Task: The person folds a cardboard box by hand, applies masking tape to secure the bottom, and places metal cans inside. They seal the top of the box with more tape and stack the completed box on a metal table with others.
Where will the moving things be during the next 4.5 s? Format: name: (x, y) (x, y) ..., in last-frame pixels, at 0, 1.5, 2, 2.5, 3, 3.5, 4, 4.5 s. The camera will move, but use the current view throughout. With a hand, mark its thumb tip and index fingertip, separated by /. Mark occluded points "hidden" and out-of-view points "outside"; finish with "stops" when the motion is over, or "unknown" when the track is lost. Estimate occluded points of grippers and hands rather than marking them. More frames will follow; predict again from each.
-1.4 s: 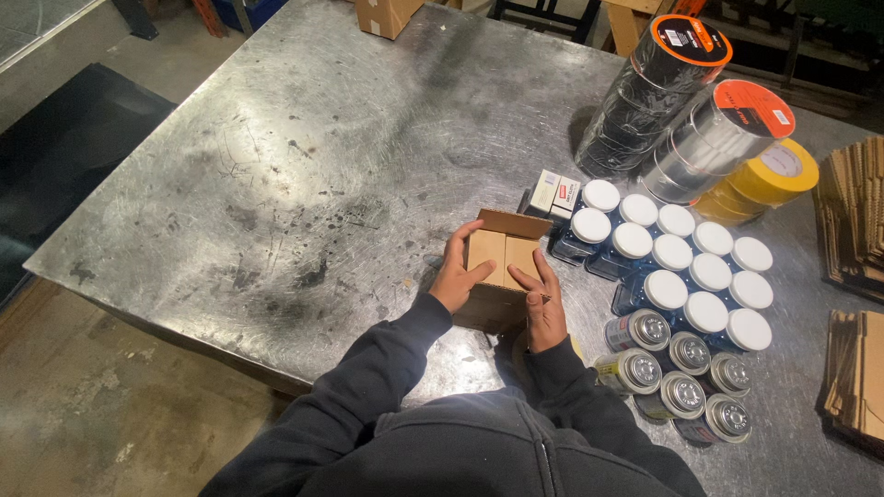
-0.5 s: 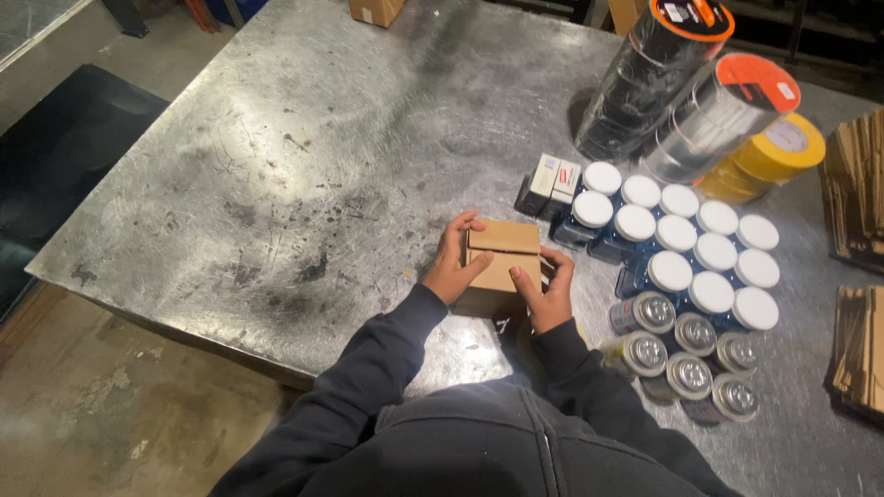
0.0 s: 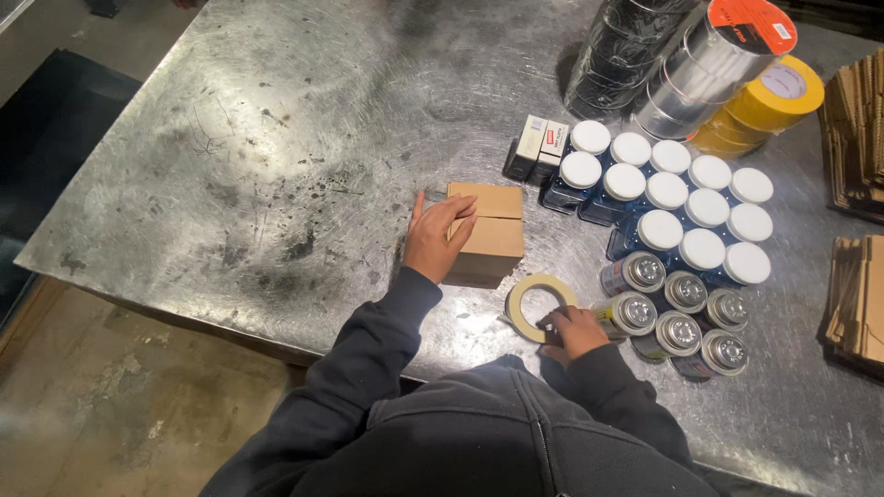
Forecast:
small cardboard box: (483, 233) (483, 240) (460, 231) (461, 255) stops
cream masking tape roll: (540, 306) (585, 268) (493, 148) (463, 175) (471, 169) (492, 180) (498, 200) (490, 202)
left hand: (477, 221)/(476, 198) (475, 241)/(475, 218) (477, 240)/(477, 229) (445, 192)/(419, 141) (463, 190)/(446, 171) (451, 215)/(439, 175) (443, 191)/(443, 198) (438, 200)/(434, 201)
right hand: (545, 351)/(545, 324) (596, 288)/(590, 286) (487, 172)/(501, 169) (479, 188)/(498, 166) (468, 184)/(477, 165) (490, 179)/(499, 171) (472, 179)/(491, 163) (469, 179)/(484, 174)

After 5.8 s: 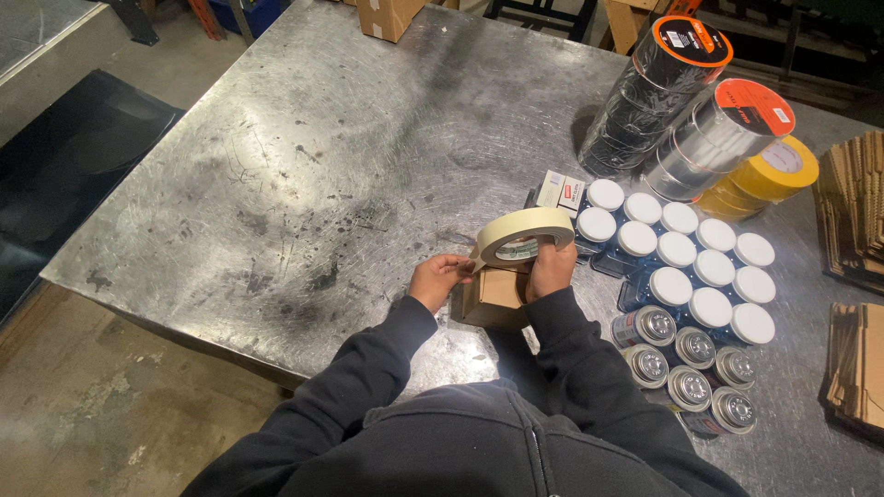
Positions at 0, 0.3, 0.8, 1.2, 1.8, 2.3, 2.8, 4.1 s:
cream masking tape roll: (525, 236) (523, 238) (522, 239) (526, 240) (527, 241) (525, 241) (525, 242) (610, 286)
left hand: (471, 269)/(468, 258) (473, 270)/(468, 256) (470, 267)/(465, 265) (472, 269)/(465, 269) (480, 277)/(473, 270) (456, 271)/(438, 239) (512, 292)/(474, 220) (507, 291)/(486, 222)
right hand: (541, 223)/(545, 219) (535, 223)/(542, 217) (535, 225)/(542, 219) (540, 227)/(546, 224) (539, 225)/(543, 220) (537, 226)/(544, 218) (532, 229)/(545, 221) (630, 279)/(639, 278)

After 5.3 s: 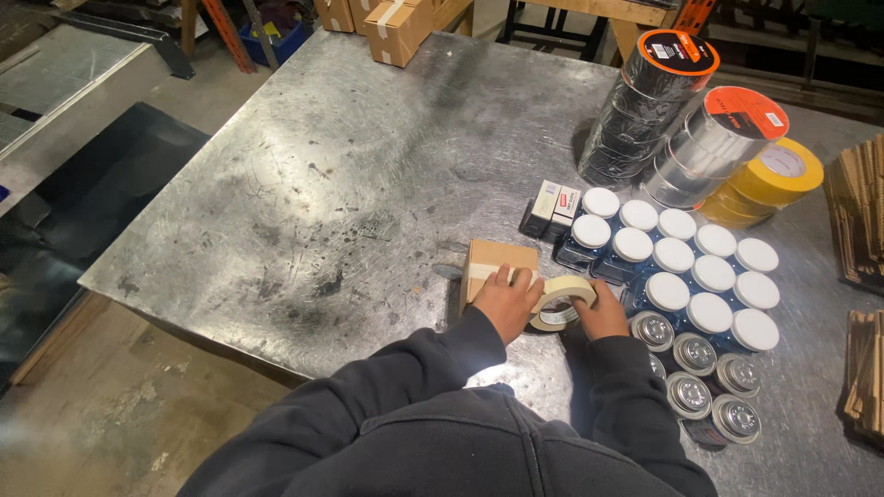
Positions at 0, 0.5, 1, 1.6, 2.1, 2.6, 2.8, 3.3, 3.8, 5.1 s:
small cardboard box: (497, 280) (495, 287) (495, 285) (493, 285) (494, 285) (494, 286) (494, 285) (492, 282) (494, 282) (504, 263)
cream masking tape roll: (562, 302) (565, 310) (565, 306) (564, 311) hidden hidden hidden hidden (564, 330) (539, 342)
left hand: (527, 301)/(543, 280) (536, 309)/(537, 283) (531, 302)/(533, 277) (530, 302)/(523, 277) (528, 300)/(523, 278) (528, 302)/(522, 279) (523, 305)/(521, 280) (531, 313)/(517, 273) (538, 304)/(550, 283) (464, 280)/(450, 248)
right hand: (573, 295)/(581, 284) (549, 284)/(542, 278) (537, 286)/(535, 279) (537, 287)/(537, 280) (540, 292)/(542, 286) (539, 299)/(545, 292) (535, 303)/(545, 293) (547, 315)/(549, 311) (524, 350)/(530, 326) (534, 281)/(547, 265)

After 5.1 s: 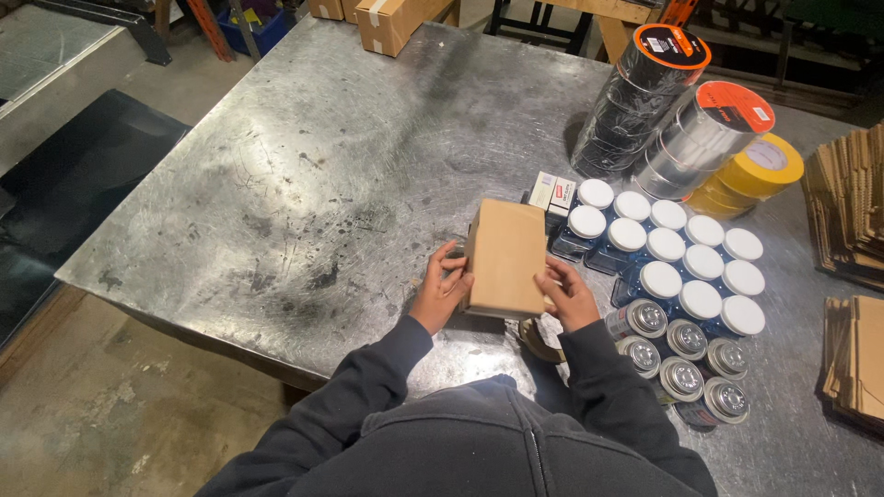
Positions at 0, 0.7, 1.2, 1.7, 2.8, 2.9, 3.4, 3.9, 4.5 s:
small cardboard box: (506, 258) (493, 279) (491, 279) (485, 278) (461, 270) (461, 272) (471, 274) (476, 279) (481, 283)
cream masking tape roll: (541, 337) (548, 324) (548, 317) stops
metal can with yellow label: (634, 356) (634, 356) (624, 355) (625, 354) (503, 289) (494, 284) hidden hidden hidden
left hand: (469, 276)/(453, 243) (472, 307)/(456, 274) (472, 309)/(475, 280) (463, 306)/(470, 276) (451, 318)/(463, 281) (451, 318)/(465, 282) (467, 325)/(479, 271) (472, 292)/(464, 232) (478, 283)/(487, 273)
right hand: (537, 275)/(548, 260) (543, 332)/(550, 299) (620, 367)/(648, 340) (612, 371)/(653, 345) (506, 300)/(499, 262) (497, 296)/(497, 268) (498, 292)/(501, 283) (500, 291)/(532, 266) (553, 312)/(586, 315)

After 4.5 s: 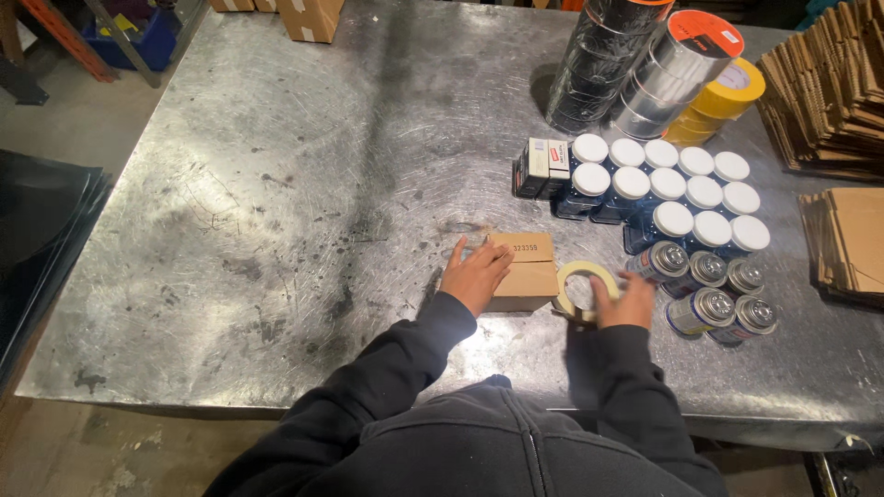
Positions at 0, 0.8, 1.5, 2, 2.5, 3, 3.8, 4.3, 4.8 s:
cream masking tape roll: (584, 290) (582, 196) (535, 229) (513, 216) (530, 213) stops
left hand: (510, 270)/(514, 257) (511, 270)/(514, 257) (502, 240)/(502, 241) (502, 235)/(486, 228) (509, 247)/(482, 222) (495, 250)/(490, 240) (507, 249)/(507, 252) (513, 252)/(508, 254) (466, 242)/(471, 242)
right hand: (589, 279)/(620, 274) (574, 202)/(573, 197) (508, 211)/(504, 214) (551, 208)/(529, 203) (523, 216)/(523, 203) (529, 213)/(530, 204) (532, 211)/(529, 211) (531, 215)/(530, 216) (528, 222)/(533, 210)

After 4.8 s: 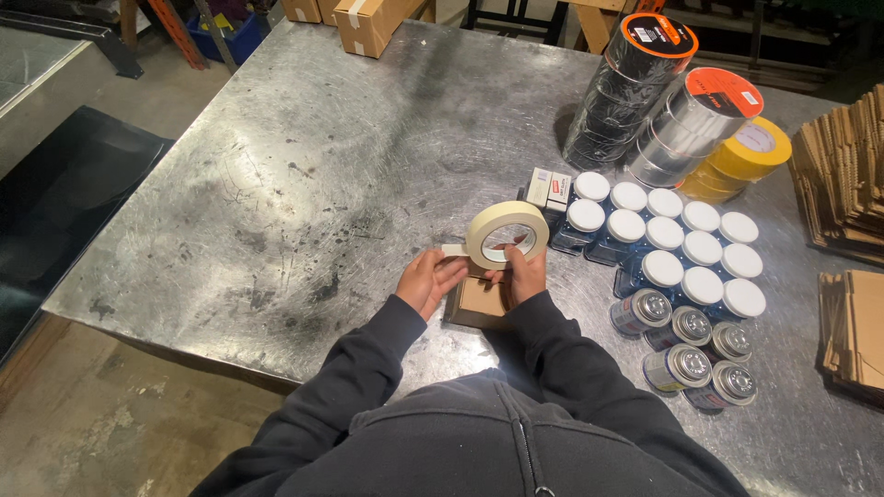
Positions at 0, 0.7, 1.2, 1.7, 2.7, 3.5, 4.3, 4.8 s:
cream masking tape roll: (507, 235) (505, 242) (494, 252) (509, 249) (514, 250) (512, 249) (573, 285) (592, 304)
left hand: (444, 253)/(450, 254) (455, 245)/(466, 247) (458, 252)/(464, 254) (455, 256)/(460, 261) (464, 286)/(470, 285) (478, 282)/(453, 242) (494, 304)/(466, 245) (495, 302)/(470, 247)
right hand: (507, 245)/(516, 235) (490, 252)/(522, 231) (472, 271)/(490, 244) (509, 245)/(511, 248) (519, 249)/(519, 251) (517, 249)/(518, 250) (584, 281)/(594, 280) (606, 303)/(617, 297)

